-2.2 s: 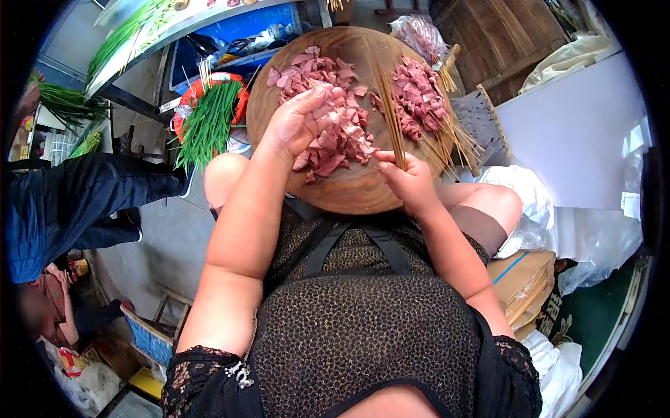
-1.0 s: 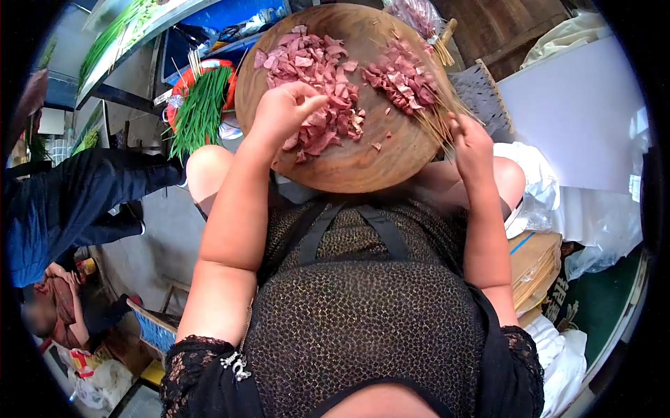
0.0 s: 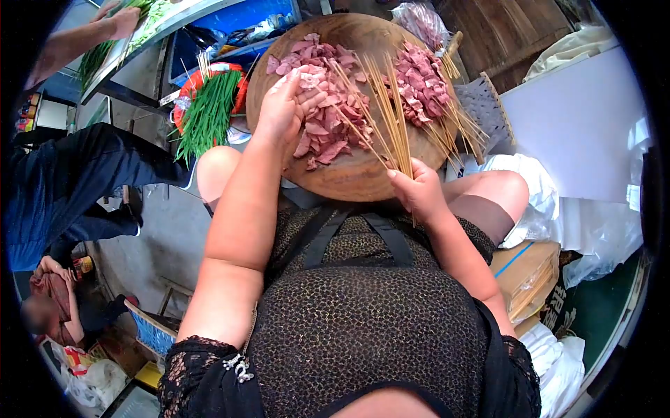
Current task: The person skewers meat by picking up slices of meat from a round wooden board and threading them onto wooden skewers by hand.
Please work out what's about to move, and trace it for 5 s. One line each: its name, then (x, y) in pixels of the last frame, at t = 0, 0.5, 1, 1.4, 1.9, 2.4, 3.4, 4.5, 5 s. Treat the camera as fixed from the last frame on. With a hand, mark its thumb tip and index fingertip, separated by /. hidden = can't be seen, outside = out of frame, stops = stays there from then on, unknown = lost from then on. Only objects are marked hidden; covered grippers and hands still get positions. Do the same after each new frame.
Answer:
wooden skewer with meat: (362, 139) (362, 134) (364, 138) (363, 133) (362, 132) (365, 133) (361, 125) (356, 126) (362, 125)
pale fatty meat slice: (311, 78) (317, 86) (322, 87) (327, 90) (333, 93) (340, 100) (372, 141) (368, 141) (377, 144)
pale pink meat slice: hidden hidden hidden hidden hidden hidden (300, 103) (317, 78) (318, 87)
left hand: (296, 73)/(311, 69) (312, 80)/(321, 75) (323, 87)/(332, 82) (317, 83)/(329, 80) (317, 82)/(328, 79) (328, 89)/(342, 85) (293, 102)/(296, 98) (318, 86)/(329, 80) (311, 89)/(319, 84)

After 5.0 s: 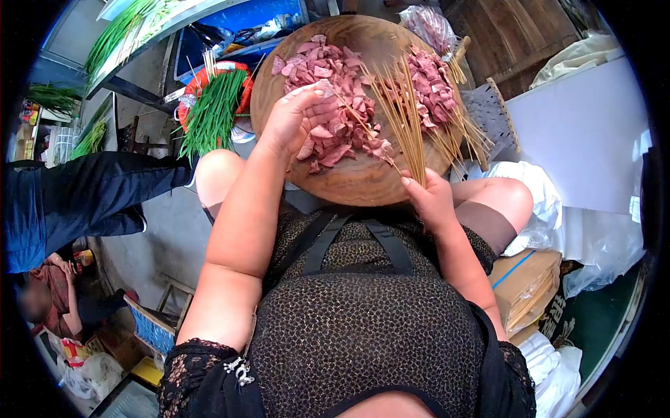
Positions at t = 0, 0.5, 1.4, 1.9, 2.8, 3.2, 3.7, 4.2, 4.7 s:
bundle of wooden skewers: (407, 127) (401, 127) (404, 130) (403, 127) (382, 109) (393, 123) (397, 126) (393, 125) (385, 104)
wooden skewer with meat: (366, 130) (361, 134) (363, 135) (362, 134) (347, 116) (356, 132) (358, 132) (356, 134) (351, 118)
pale fatty meat slice: (381, 149) (376, 152) (375, 152) (373, 150) (360, 131) (367, 145) (370, 149) (366, 147) (363, 134)
pale pink meat slice: (323, 90) (317, 91) (323, 92) (327, 93) (339, 99) (323, 88) (326, 90) (326, 90) (345, 105)
left hand: (316, 91)/(324, 86) (312, 83)/(325, 86) (320, 86)/(331, 89) (321, 87)/(336, 91) (338, 98)/(346, 94) (324, 89)/(332, 85) (315, 84)/(330, 86) (320, 86)/(332, 87) (338, 98)/(350, 100)
right hand: (405, 180)/(402, 174) (402, 184)/(400, 177) (397, 184)/(395, 179) (398, 181)/(395, 175) (378, 161)/(377, 156) (392, 178)/(389, 173) (394, 180)/(391, 175) (389, 179)/(387, 174) (381, 158)/(378, 152)

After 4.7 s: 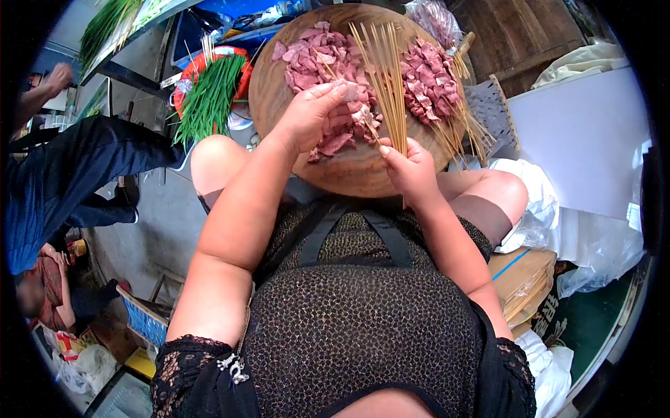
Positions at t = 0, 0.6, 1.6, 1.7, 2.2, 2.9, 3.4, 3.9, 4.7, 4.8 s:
bundle of wooden skewers: (390, 94) (420, 108) (400, 120) (401, 120) (400, 117) (406, 116) (409, 116) (402, 114) (383, 100) (390, 102)
wooden skewer with meat: (355, 107) (380, 104) (363, 129) (364, 131) (367, 132) (365, 124) (366, 125) (361, 121) (342, 104) (353, 106)
pale fatty meat slice: (366, 123) (389, 124) (376, 146) (378, 148) (376, 144) (380, 141) (379, 143) (375, 138) hidden hidden
pale pink meat slice: (350, 93) (380, 101) (362, 126) (364, 128) (362, 124) (366, 123) (366, 123) (362, 119) hidden hidden
pink meat slice: hidden (319, 115) (312, 76) (315, 77) (328, 92) (333, 85) (342, 88) (333, 88) (329, 69) (336, 76)
left hand: (342, 85)/(355, 88) (317, 120)/(320, 114) (316, 77)/(316, 75) (319, 81)/(319, 78) (336, 96)/(337, 93) (324, 76)/(339, 77) (333, 75)/(339, 75) (323, 74)/(334, 73) (320, 68)/(332, 63) (332, 68)/(343, 65)
right hand: (384, 148)/(381, 143) (408, 160)/(405, 155) (401, 176)/(398, 171) (404, 177)/(401, 172) (401, 175)/(398, 169) (404, 170)/(401, 164) (403, 173)/(401, 169) (398, 168)/(395, 162) (383, 161)/(377, 154) (392, 163)/(385, 154)

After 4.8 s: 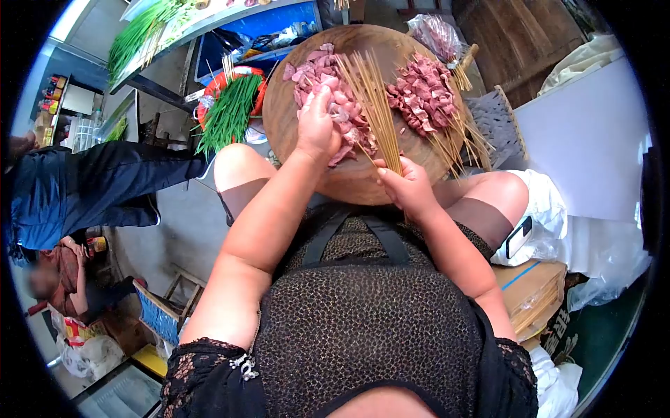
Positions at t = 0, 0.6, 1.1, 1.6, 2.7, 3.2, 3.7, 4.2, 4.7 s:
bundle of wooden skewers: (379, 115) (403, 101) (435, 87) (436, 89) (439, 93) (432, 95) (422, 100) stops
wooden skewer with meat: (345, 120) (373, 108) (398, 80) (400, 82) (402, 86) (394, 91) (386, 99) stops
pink meat slice: (330, 94) (369, 83) (392, 63) (394, 66) (397, 69) (387, 75) (375, 84) stops
pink meat slice: hidden hidden hidden hidden (350, 93) (352, 84) (329, 91) (350, 104) (338, 92)
left hand: (326, 87)/(336, 84) (367, 78)/(375, 76) (334, 99)/(332, 96) (356, 131)/(357, 121) (350, 94)/(352, 88) (354, 80)/(357, 78) (331, 86)/(331, 84) (345, 95)/(349, 95) (334, 88)/(334, 82)
right hand: (382, 170)/(377, 163) (401, 153)/(397, 147) (427, 132)/(422, 127) (428, 135)/(423, 129) (429, 136)/(425, 131) (429, 140)/(423, 136) (423, 146)/(417, 142) stops

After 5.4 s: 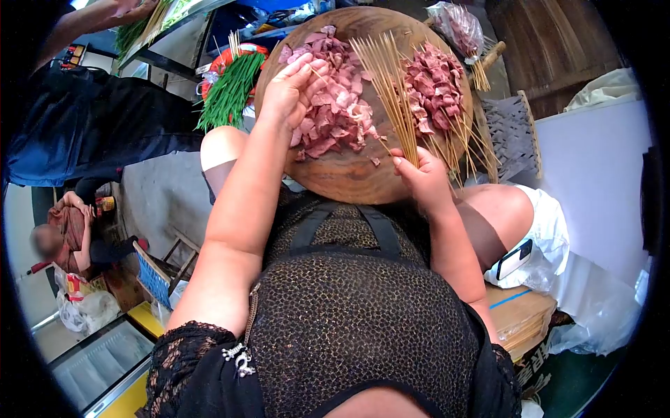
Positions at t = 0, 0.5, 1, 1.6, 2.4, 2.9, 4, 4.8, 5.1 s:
bundle of wooden skewers: (397, 102) (398, 101) (400, 98) (403, 97) (461, 88) (419, 95) (398, 113) stops
wooden skewer with meat: (350, 109) (353, 108) (355, 105) (369, 105) (424, 89) (428, 93) hidden hidden hidden
pink meat slice: (315, 67) (319, 68) (332, 81) (359, 87) hidden hidden hidden hidden hidden
pink meat slice: hidden hidden hidden hidden hidden (361, 80) (304, 70) (314, 83) (319, 88)
left hand: (308, 66)/(311, 57) (303, 65)/(311, 55) (325, 68)/(321, 53) (357, 81)/(366, 80) (340, 81)/(345, 75) (360, 80)/(360, 77) (310, 72)/(306, 67) (319, 85)/(320, 79) (310, 76)/(325, 75)
right hand: (397, 160)/(393, 154) (400, 159)/(397, 152) (398, 157)/(394, 151) (395, 154)/(392, 148) (461, 143)/(464, 138) (414, 145)/(403, 143) (394, 164)/(392, 156) (399, 167)/(396, 162) (398, 168)/(396, 163)

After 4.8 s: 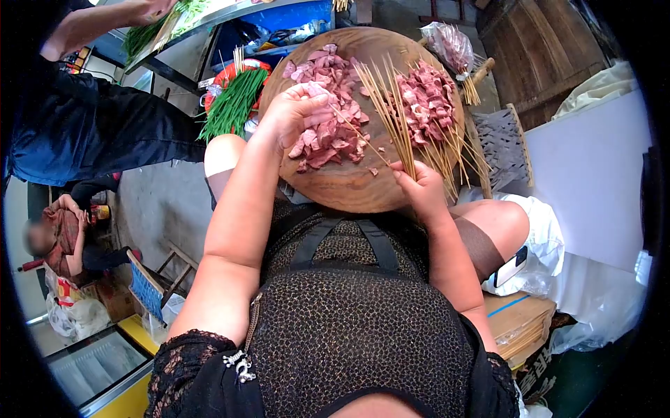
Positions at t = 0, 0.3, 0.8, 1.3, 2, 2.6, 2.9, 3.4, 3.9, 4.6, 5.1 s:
bundle of wooden skewers: (397, 120) (398, 123) (398, 121) (398, 124) (416, 112) (383, 128) (387, 129) (386, 130) (392, 127) (394, 124) (398, 119)
wooden skewer with meat: (357, 133) (359, 135) (358, 132) (359, 133) (377, 113) (344, 139) (346, 137) (347, 140) (353, 140) (355, 134) (368, 137)
pink meat slice: (319, 94) (323, 98) (328, 100) (349, 116) (386, 129) (360, 154) (363, 154) (363, 156) (367, 152) (368, 148) (375, 147)
pink meat slice: hidden hidden hidden hidden (328, 126) (299, 104) (307, 104) (310, 110) (320, 112) (329, 107) (357, 122)
left hand: (324, 95)/(324, 91) (316, 87)/(329, 86) (321, 89)/(333, 92) (338, 98)/(351, 105) (330, 131)/(320, 127) (292, 97)/(308, 97) (294, 94)/(303, 91) (306, 103)/(308, 90) (315, 103)/(322, 95) (318, 96)/(327, 92) (349, 114)/(362, 112)
right hand: (397, 174)/(394, 169) (396, 175)/(394, 170) (397, 173)/(394, 168) (393, 176)/(390, 169) (404, 159)/(402, 153) (386, 179)/(383, 173) (389, 180)/(386, 175) (391, 181)/(387, 175) (393, 180)/(390, 174) (391, 176)/(389, 171) (393, 172)/(389, 166)

